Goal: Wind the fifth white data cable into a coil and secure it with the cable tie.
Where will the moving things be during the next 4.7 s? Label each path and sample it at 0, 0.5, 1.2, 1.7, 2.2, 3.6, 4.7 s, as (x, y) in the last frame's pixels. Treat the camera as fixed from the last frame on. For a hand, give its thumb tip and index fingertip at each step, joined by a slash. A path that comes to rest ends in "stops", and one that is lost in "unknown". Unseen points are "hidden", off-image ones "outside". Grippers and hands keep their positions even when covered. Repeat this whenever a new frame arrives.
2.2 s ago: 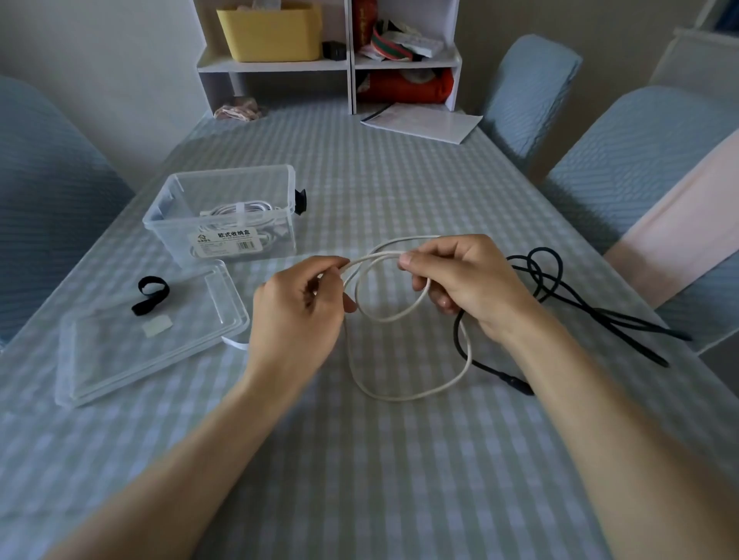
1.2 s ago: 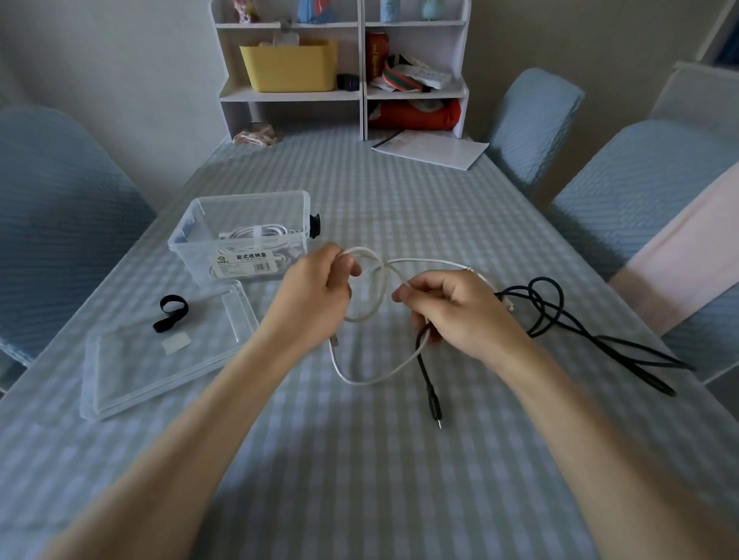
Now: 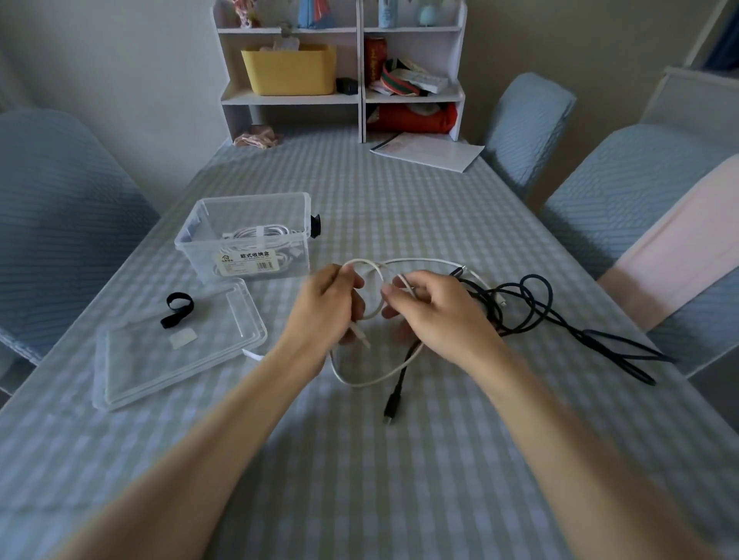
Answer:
white USB data cable: (372, 303) (366, 293) (374, 289) (392, 294) (391, 301) (390, 308) (356, 272)
left hand: (346, 266)/(362, 288) (340, 272)/(356, 284) (349, 280)/(368, 283) (376, 287)/(391, 298) (372, 257)/(366, 300) (381, 277)/(369, 277) (312, 269)/(331, 270)
right hand: (382, 286)/(386, 299) (403, 320)/(378, 291) (392, 285)/(381, 296) (413, 271)/(408, 283) (417, 263)/(395, 283) (401, 287)/(404, 316) (407, 288)/(385, 288)

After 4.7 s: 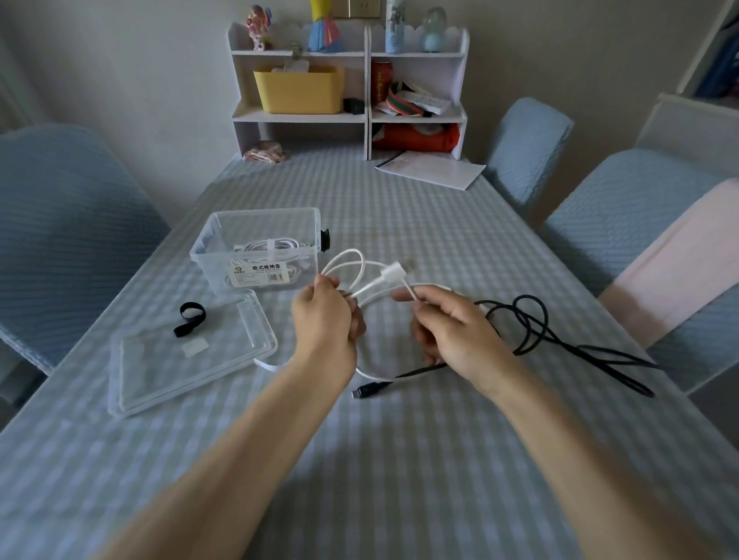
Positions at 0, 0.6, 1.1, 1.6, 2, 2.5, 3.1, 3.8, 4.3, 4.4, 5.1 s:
white USB data cable: (364, 286) (372, 280) (399, 282) (398, 321) (396, 325) (389, 328) (404, 327) (396, 329) (371, 302) (358, 287) (373, 289)
left hand: (321, 283)/(340, 283) (329, 271)/(351, 279) (372, 282)/(379, 308) (392, 288)/(386, 280) (385, 298)/(365, 333) (377, 269)/(382, 287) (382, 313)/(396, 280) (388, 303)/(383, 307) (338, 282)/(351, 286) (327, 279)/(345, 281) (389, 285)/(396, 286)
right hand: (413, 302)/(392, 302) (382, 309)/(373, 292) (423, 282)/(403, 303) (410, 299)/(417, 333) (405, 301)/(399, 311) (400, 304)/(406, 328) (411, 299)/(425, 324) (437, 281)/(426, 313) (432, 282)/(426, 297) (416, 304)/(411, 314) (418, 336)/(437, 368)

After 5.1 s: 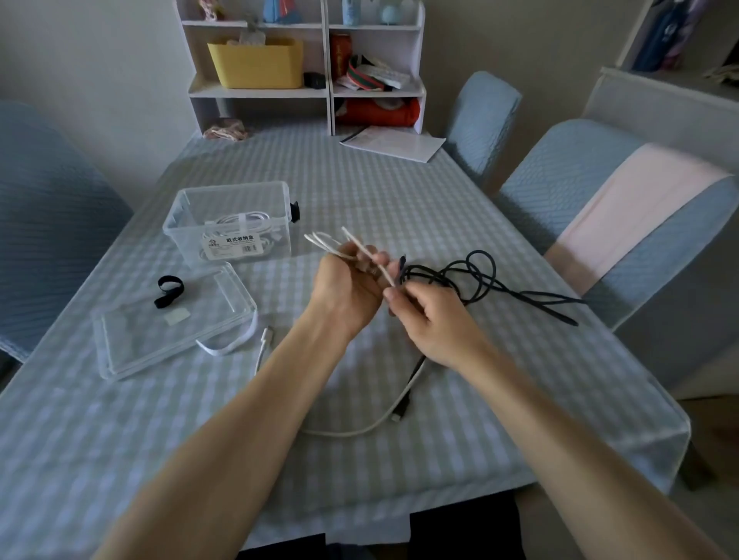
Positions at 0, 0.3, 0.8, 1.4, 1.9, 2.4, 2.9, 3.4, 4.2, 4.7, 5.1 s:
white USB data cable: (344, 252) (317, 258) (343, 252) (360, 275) (359, 304) (348, 325) (349, 339) (356, 316) (318, 302) (340, 301) (339, 296)
black data cable: (473, 281) (474, 275) (496, 273) (475, 266) stops
left hand: (358, 249)/(365, 248) (322, 263)/(330, 246) (324, 243)/(336, 250) (339, 273)/(350, 282) (336, 293)/(358, 292) (336, 299)/(338, 315) (345, 302)/(346, 327) (358, 270)/(336, 299) (292, 268)/(284, 290) (312, 279)/(308, 302) (308, 270)/(312, 294)
right hand: (386, 290)/(403, 317) (410, 303)/(433, 332) (401, 272)/(398, 271) (370, 249)/(361, 258) (371, 279)/(357, 284) (362, 315)/(360, 325) (362, 306)/(348, 322) (368, 296)/(361, 312) (357, 345)/(348, 289) (366, 295)/(365, 313) (374, 292)/(362, 288)

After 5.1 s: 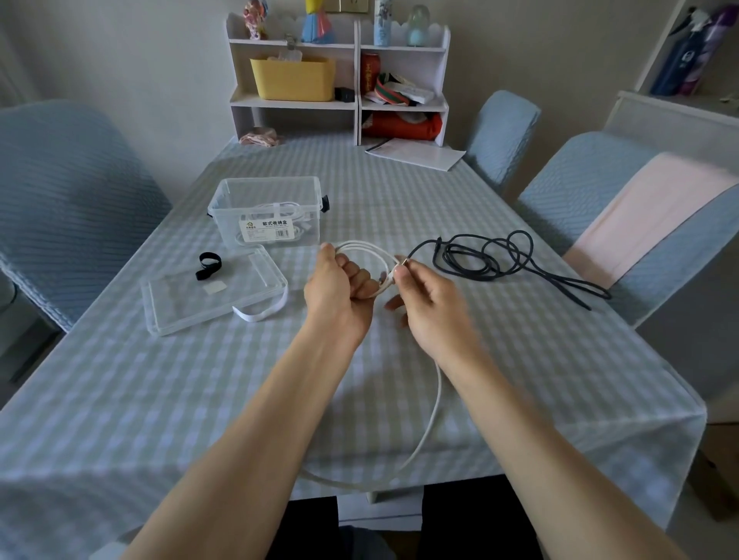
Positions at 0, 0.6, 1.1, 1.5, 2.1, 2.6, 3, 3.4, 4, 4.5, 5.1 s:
white USB data cable: (365, 271) (373, 283) (367, 305) (385, 301) (384, 304) (373, 300) (370, 299) (375, 298) (391, 303) (382, 312) (387, 311)
left hand: (337, 248)/(341, 267) (349, 253)/(353, 272) (386, 270)/(383, 291) (378, 264)/(381, 277) (371, 262)/(360, 282) (363, 258)/(351, 282) (362, 255)/(347, 282) (363, 253)/(349, 280) (388, 265)/(381, 291) (381, 266)/(374, 293) (384, 268)/(363, 290)
right hand: (398, 268)/(387, 267) (392, 284)/(385, 281) (391, 295)/(380, 300) (400, 276)/(389, 287) (388, 274)/(404, 286) (385, 284)/(386, 277) (389, 287)/(385, 305) (387, 289)/(382, 283) (398, 287)/(400, 298) (384, 288)/(396, 307) (386, 302)/(377, 300)

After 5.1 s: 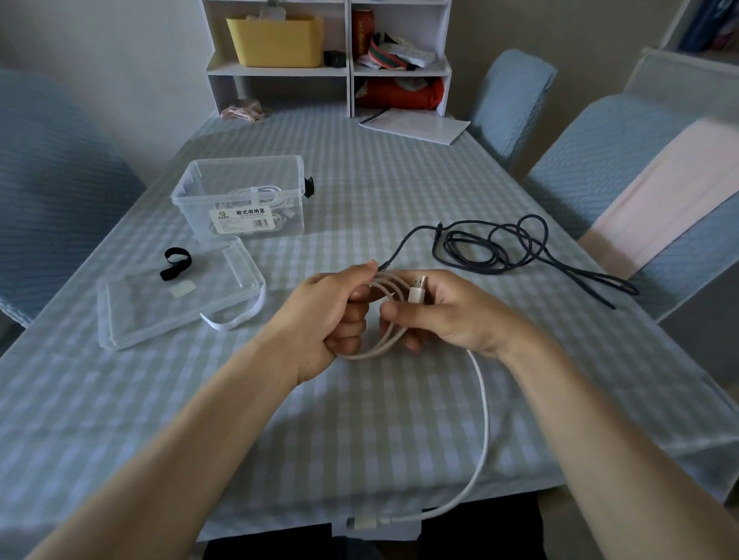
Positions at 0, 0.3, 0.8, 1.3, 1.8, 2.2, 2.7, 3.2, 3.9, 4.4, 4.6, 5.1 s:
white USB data cable: (379, 318) (367, 301) (363, 304) (374, 318) (380, 329) (381, 328) (377, 328) (370, 323) (321, 269) (351, 265) (371, 272) (349, 262)
left hand: (375, 265)/(349, 295) (348, 256)/(325, 283) (351, 256)/(330, 287) (371, 262)/(345, 293) (379, 269)/(356, 298) (380, 272)/(359, 298) (380, 273)/(357, 299) (373, 273)/(344, 295) (296, 225)/(274, 258) (326, 229)/(316, 259) (357, 228)/(341, 265) (314, 222)/(312, 259)
right hand: (377, 308)/(367, 303) (393, 305)/(373, 282) (376, 287)/(379, 301) (402, 265)/(407, 281) (416, 250)/(421, 271) (423, 245)/(425, 272) (427, 243)/(430, 269) (397, 273)/(394, 241) (381, 292)/(375, 273) (388, 260)/(378, 261) (390, 266)/(389, 233) (407, 268)/(431, 299)

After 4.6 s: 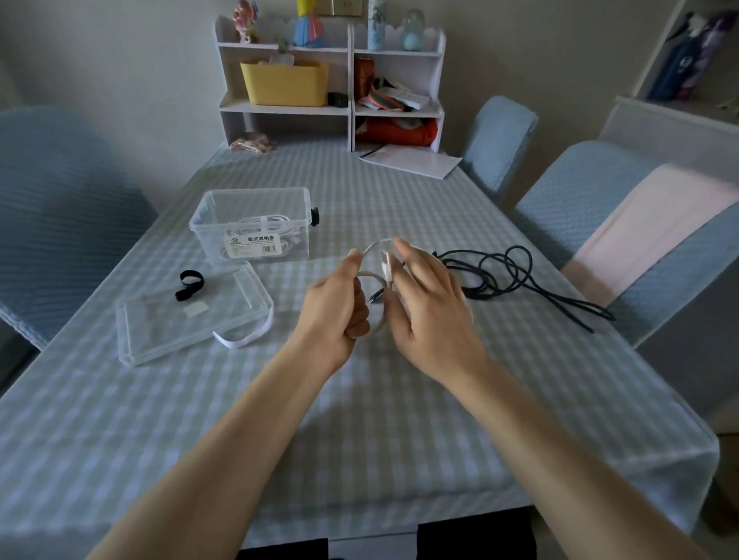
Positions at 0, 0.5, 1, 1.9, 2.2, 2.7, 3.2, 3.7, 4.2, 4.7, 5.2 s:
white USB data cable: (372, 296) (352, 287) (357, 292) (373, 308) (377, 304) (380, 298) (398, 237) (412, 266) (406, 305) (389, 313) (375, 315)
left hand: (360, 256)/(346, 289) (321, 250)/(319, 283) (322, 260)/(323, 294) (366, 286)/(349, 302) (371, 268)/(367, 299) (367, 265)/(353, 299) (379, 283)/(396, 283) (362, 315)/(370, 311) (353, 286)/(362, 290) (371, 276)/(384, 281) (369, 269)/(385, 282)
right hand: (389, 291)/(389, 261) (404, 292)/(426, 320) (374, 303)/(380, 321) (377, 298)/(370, 294) (384, 286)/(385, 308) (378, 288)/(378, 300) (407, 241)/(410, 240) (441, 262)/(442, 279) (437, 305)/(452, 317) (409, 306)/(421, 324) (389, 299)/(392, 314)

